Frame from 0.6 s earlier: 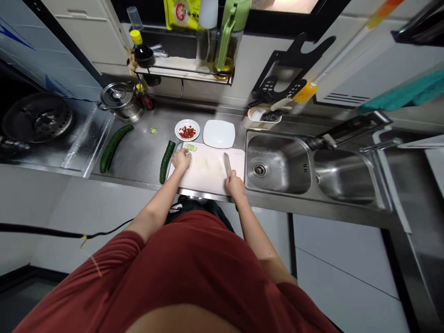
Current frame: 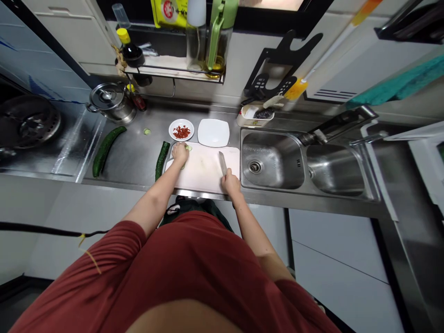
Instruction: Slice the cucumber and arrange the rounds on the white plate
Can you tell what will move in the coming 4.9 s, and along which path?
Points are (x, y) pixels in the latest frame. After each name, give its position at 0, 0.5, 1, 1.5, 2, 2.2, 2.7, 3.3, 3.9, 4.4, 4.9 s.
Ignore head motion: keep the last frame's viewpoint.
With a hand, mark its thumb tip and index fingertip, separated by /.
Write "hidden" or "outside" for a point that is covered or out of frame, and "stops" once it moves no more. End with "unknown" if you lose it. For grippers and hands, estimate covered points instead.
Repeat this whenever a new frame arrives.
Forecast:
kitchen knife: (223, 165) (223, 164) (223, 165) (223, 165) (211, 172) stops
cucumber slice: (189, 148) (189, 148) (196, 152) (201, 163) stops
left hand: (186, 149)/(187, 147) (187, 149)/(189, 146) (194, 152)/(197, 147) (199, 163)/(204, 159) (196, 162)/(198, 159) stops
right hand: (226, 178)/(227, 173) (226, 178)/(227, 173) (226, 177)/(227, 173) (226, 177)/(227, 173) (221, 183)/(219, 179) (220, 184)/(217, 179) (219, 184)/(216, 180) (217, 182)/(212, 179) (216, 182)/(213, 177) (220, 188)/(217, 183) (217, 183)/(213, 178)

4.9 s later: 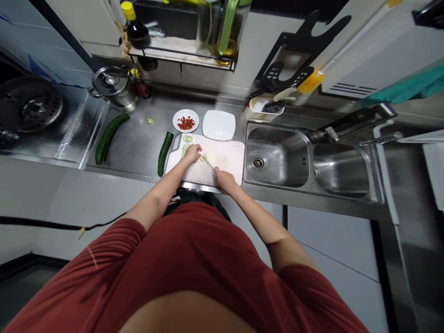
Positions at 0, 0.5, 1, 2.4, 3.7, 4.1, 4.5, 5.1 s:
kitchen knife: (212, 166) (211, 166) (212, 166) (213, 168) (225, 162) stops
cucumber slice: (203, 158) (203, 158) (203, 158) (203, 158) (204, 158) (204, 158) (205, 158) (189, 161)
left hand: (199, 155)/(201, 151) (199, 155)/(201, 151) (199, 155)/(201, 151) (199, 155)/(201, 151) (201, 156)/(203, 157) (200, 156)/(203, 154) (201, 155)/(203, 155) (187, 161)/(187, 159)
right hand: (220, 176)/(216, 172) (220, 177)/(216, 172) (220, 179)/(217, 173) (222, 181)/(219, 175) (229, 174)/(230, 170) stops

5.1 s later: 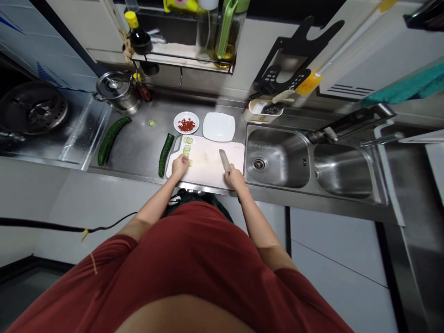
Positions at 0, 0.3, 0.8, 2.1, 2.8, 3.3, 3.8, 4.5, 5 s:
kitchen knife: (225, 162) (224, 162) (224, 162) (224, 162) (224, 162) (222, 163) (215, 170) stops
cucumber slice: (191, 141) (191, 141) (191, 141) (191, 140) (204, 160) stops
left hand: (187, 162)/(188, 160) (180, 162)/(182, 160) (181, 162)/(182, 162) (189, 141)/(189, 139) (201, 159)/(203, 157) stops
right hand: (229, 173)/(229, 170) (228, 174)/(229, 170) (228, 173)/(229, 169) (228, 174)/(229, 169) (228, 174)/(229, 169) (228, 175)/(228, 171) (224, 182)/(222, 178) stops

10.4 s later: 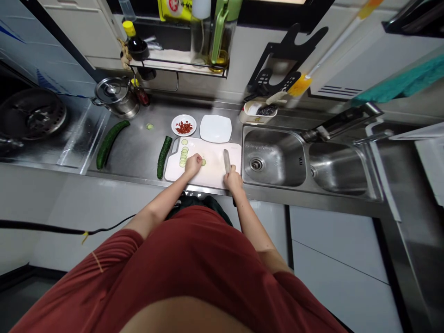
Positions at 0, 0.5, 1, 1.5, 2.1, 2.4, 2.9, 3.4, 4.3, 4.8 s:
kitchen knife: (227, 162) (226, 162) (225, 162) (224, 161) (224, 162) (223, 162) (224, 163) (223, 163) (217, 163) (211, 169)
cucumber slice: (203, 162) (195, 171) (183, 168) (183, 168) (183, 168) (183, 168) (183, 168) hidden hidden hidden
cucumber slice: (185, 142) (185, 142) (185, 142) (185, 142) (185, 142) (185, 141) (185, 140) (201, 160) stops
left hand: (200, 162)/(202, 161) (193, 170)/(194, 169) (179, 167)/(181, 166) (179, 165)/(179, 165) (185, 143)/(185, 139) (184, 142)/(185, 141) (185, 141)/(185, 140) (198, 160)/(199, 158) stops
right hand: (229, 175)/(231, 169) (228, 175)/(229, 170) (227, 175)/(228, 171) (227, 175)/(228, 170) (226, 175)/(228, 170) (227, 175)/(227, 170) (226, 175)/(227, 170) (226, 175)/(227, 169) (222, 175)/(223, 168) (220, 181)/(218, 176)

